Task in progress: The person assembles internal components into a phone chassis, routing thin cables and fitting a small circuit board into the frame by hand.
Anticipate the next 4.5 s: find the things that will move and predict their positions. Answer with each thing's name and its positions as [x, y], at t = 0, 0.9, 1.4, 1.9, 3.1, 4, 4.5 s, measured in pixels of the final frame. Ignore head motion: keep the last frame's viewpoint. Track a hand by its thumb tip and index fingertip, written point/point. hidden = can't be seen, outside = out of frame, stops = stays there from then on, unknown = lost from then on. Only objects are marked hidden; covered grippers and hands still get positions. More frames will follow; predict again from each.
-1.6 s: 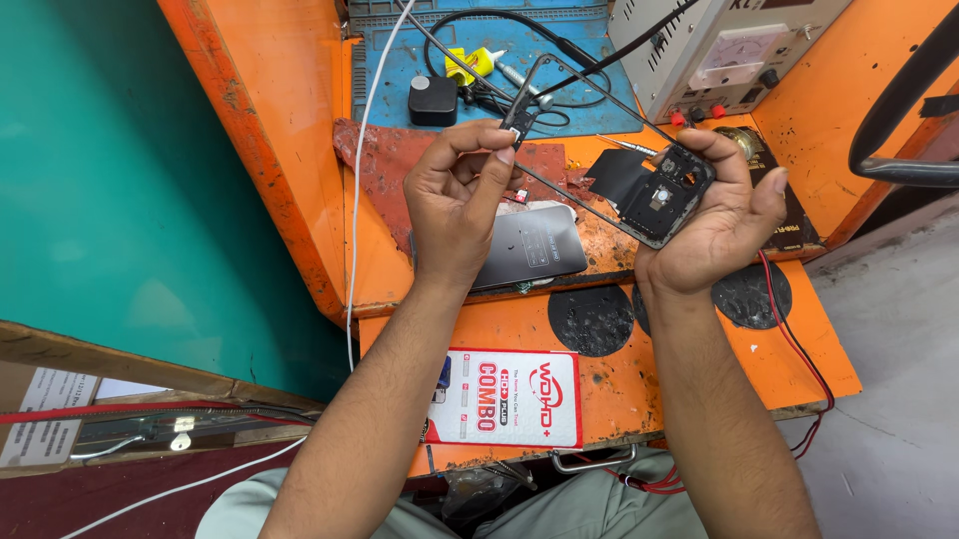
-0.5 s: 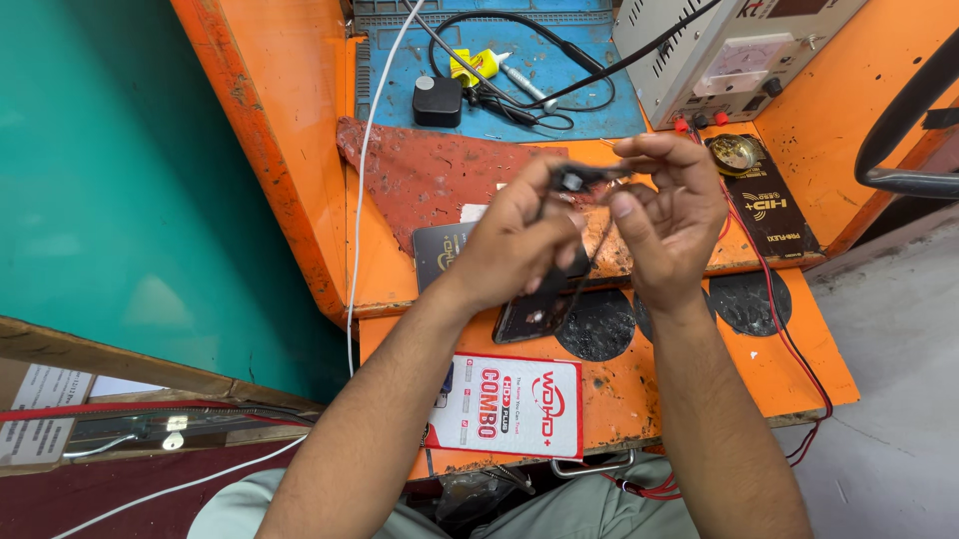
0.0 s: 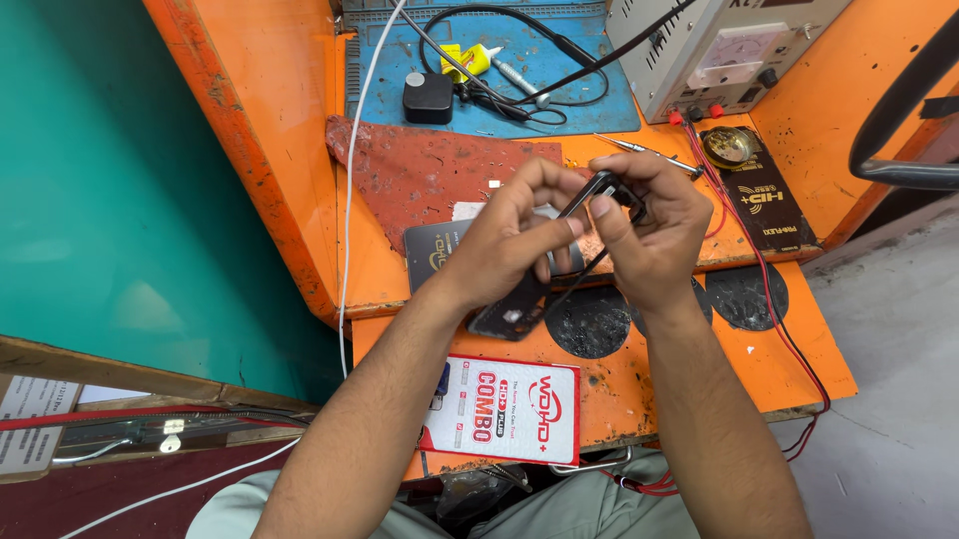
black phone chassis frame: [557, 258] [517, 248] [499, 262] [497, 269] [494, 277] [492, 248] [501, 263]
left hand: [582, 225]/[585, 198] [508, 160]/[587, 222] [503, 174]/[583, 238] [509, 184]/[581, 240] [516, 201]/[583, 247] [500, 165]/[574, 165] [535, 189]/[570, 177]
right hand: [597, 197]/[606, 166] [538, 153]/[535, 123] [543, 178]/[528, 154] [546, 179]/[532, 168] [564, 183]/[537, 179] [545, 144]/[550, 98] [544, 144]/[551, 129]

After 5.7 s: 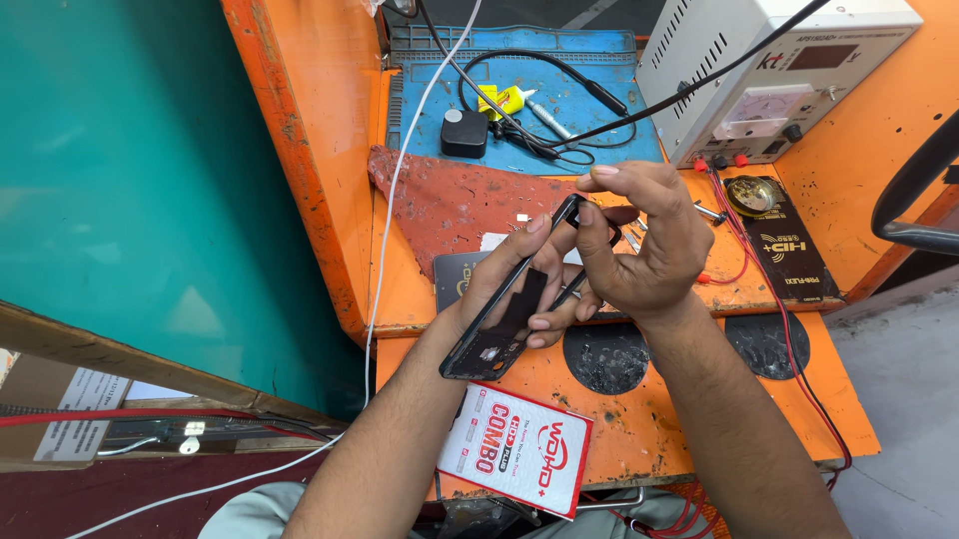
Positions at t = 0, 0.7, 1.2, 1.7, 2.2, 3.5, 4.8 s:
left hand: [535, 211]/[623, 219] [559, 211]/[581, 271] [547, 206]/[612, 211] [534, 205]/[607, 203] [566, 217]/[602, 217] [548, 214]/[603, 222] [563, 226]/[604, 228]
right hand: [587, 195]/[608, 173] [588, 195]/[621, 212] [580, 191]/[615, 224] [592, 194]/[641, 185] [589, 192]/[617, 202] [590, 201]/[622, 217] [597, 198]/[598, 195]

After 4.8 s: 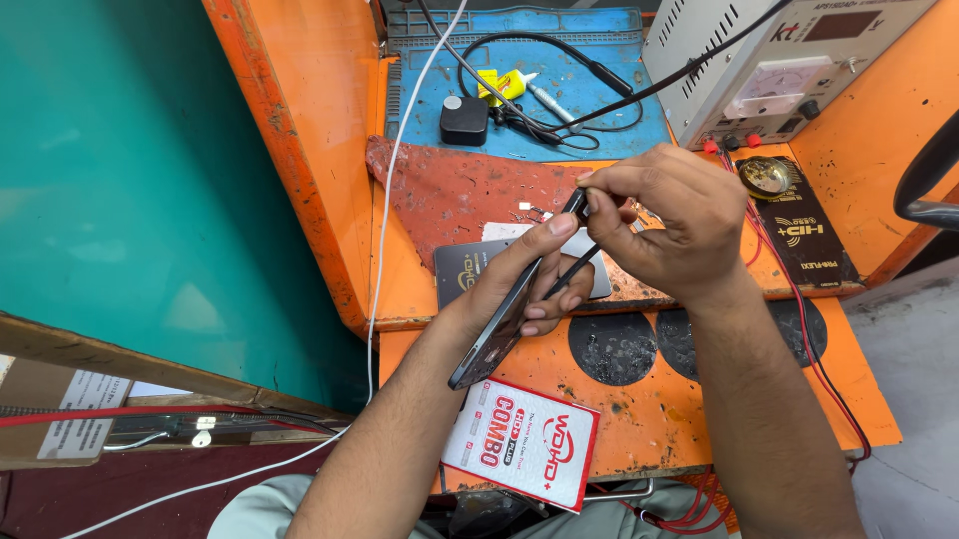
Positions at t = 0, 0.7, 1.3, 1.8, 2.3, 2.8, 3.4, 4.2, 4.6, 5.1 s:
black phone chassis frame: [527, 290] [514, 285] [519, 289] [515, 287] [513, 290] [508, 281] [523, 289] [521, 290] [524, 288] [528, 295]
left hand: [560, 214]/[604, 215] [526, 193]/[616, 217] [549, 201]/[609, 213] [535, 195]/[615, 210] [532, 198]/[618, 209] [507, 188]/[605, 198] [540, 213]/[591, 206] [547, 208]/[616, 207] [552, 213]/[592, 195] [563, 220]/[603, 204]
right hand: [594, 184]/[595, 181] [576, 179]/[577, 173] [578, 175]/[592, 177] [573, 178]/[595, 180] [578, 185]/[599, 184] [589, 190]/[601, 186] [576, 180]/[598, 143] [581, 190]/[630, 179] [580, 188]/[631, 153] [567, 195]/[619, 199]

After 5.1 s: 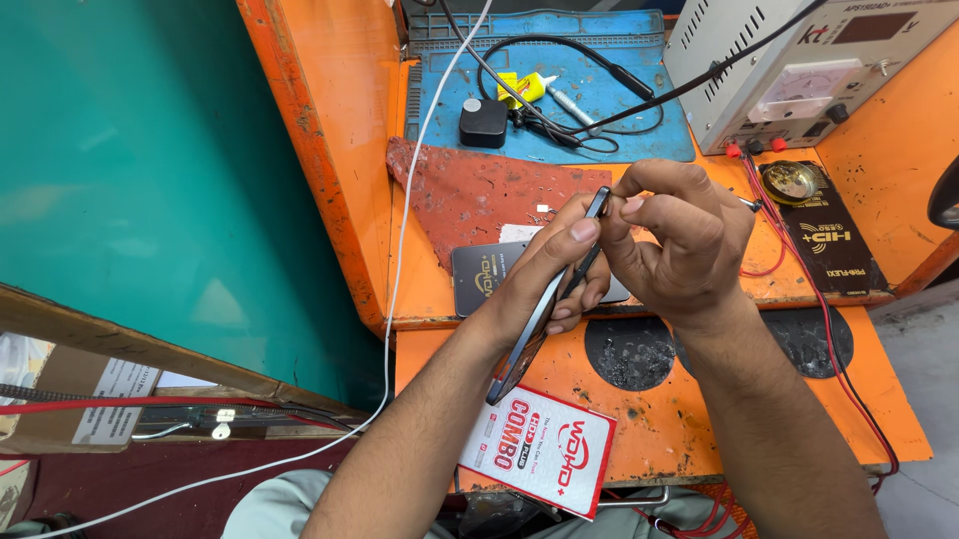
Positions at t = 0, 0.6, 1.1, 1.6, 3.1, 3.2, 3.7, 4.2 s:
black phone chassis frame: [548, 295] [544, 298] [530, 277] [536, 282] [540, 289] [526, 279] [539, 291] [540, 295]
left hand: [587, 220]/[626, 205] [573, 225]/[633, 218] [518, 193]/[627, 186] [523, 199]/[638, 204] [540, 213]/[618, 196] [499, 198]/[601, 179] [548, 214]/[619, 200] [551, 223]/[619, 199]
right hand: [592, 196]/[646, 200] [607, 207]/[652, 217] [646, 222]/[674, 226] [728, 200]/[709, 205] [621, 195]/[645, 153] [613, 188]/[641, 145] [593, 192]/[642, 147] [606, 200]/[629, 188]

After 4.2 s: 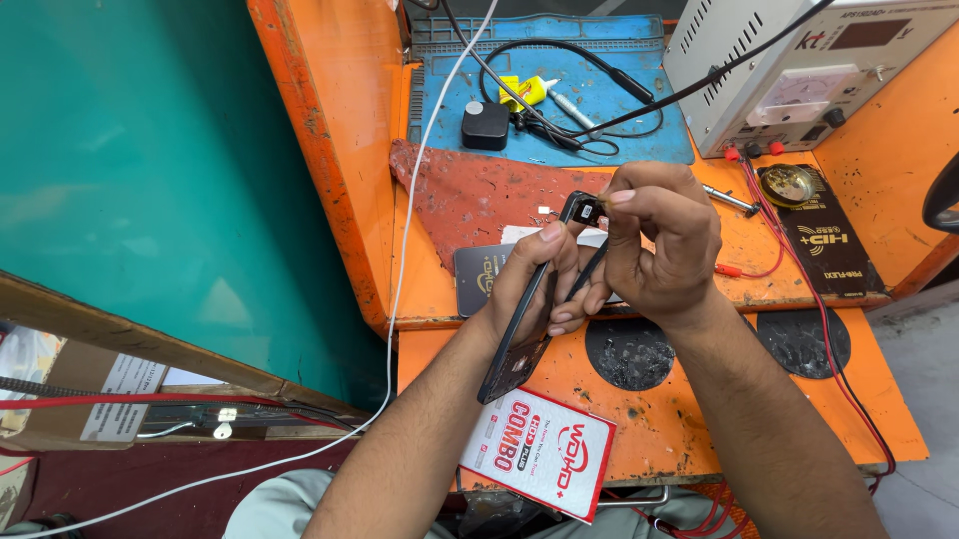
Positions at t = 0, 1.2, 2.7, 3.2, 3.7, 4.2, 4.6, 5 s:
black phone chassis frame: [542, 296] [535, 285] [522, 281] [496, 263] [543, 212] [543, 214] [581, 203] [600, 253]
left hand: [554, 225]/[620, 202] [488, 201]/[630, 193] [468, 186]/[604, 161] [414, 195]/[525, 160] [500, 227]/[444, 154] [493, 241]/[445, 144] [393, 228]/[509, 198] [577, 213]/[584, 180]
right hand: [608, 203]/[631, 190] [784, 150]/[799, 119] [638, 222]/[634, 185] [512, 385]/[531, 322] [584, 193]/[676, 89] [699, 188]/[657, 169] [676, 157]/[651, 152] [619, 195]/[635, 136]

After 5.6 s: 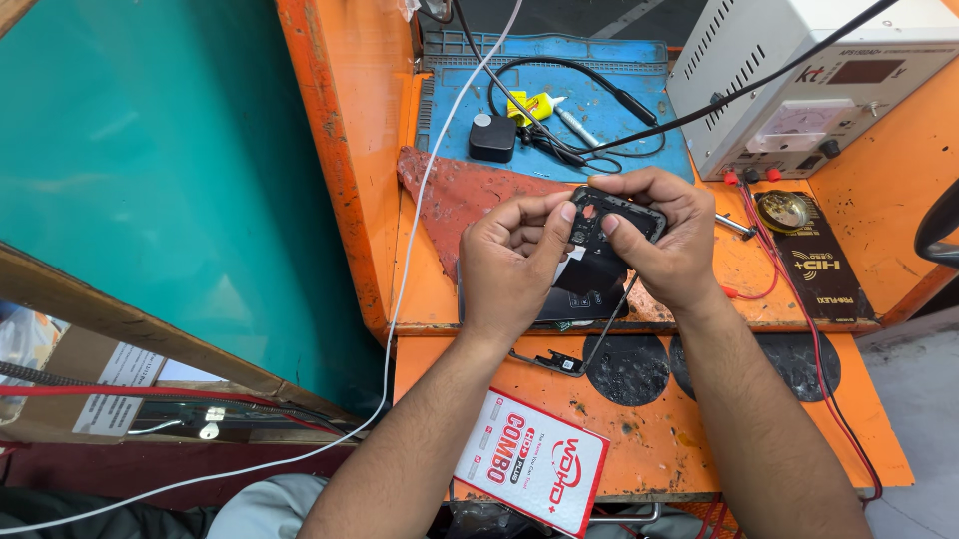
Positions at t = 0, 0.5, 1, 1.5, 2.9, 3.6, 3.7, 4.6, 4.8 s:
black phone chassis frame: [587, 281] [592, 280] [587, 284] [584, 288] [569, 274] stops
left hand: [569, 213]/[573, 201] [569, 212]/[574, 203] [562, 212]/[562, 215] [565, 207]/[564, 208] [548, 220]/[551, 214] stops
right hand: [605, 220]/[602, 187] [603, 214]/[598, 185] [591, 221]/[589, 195] [590, 228]/[586, 203] [569, 215]/[578, 202] [572, 218]/[582, 203] stops

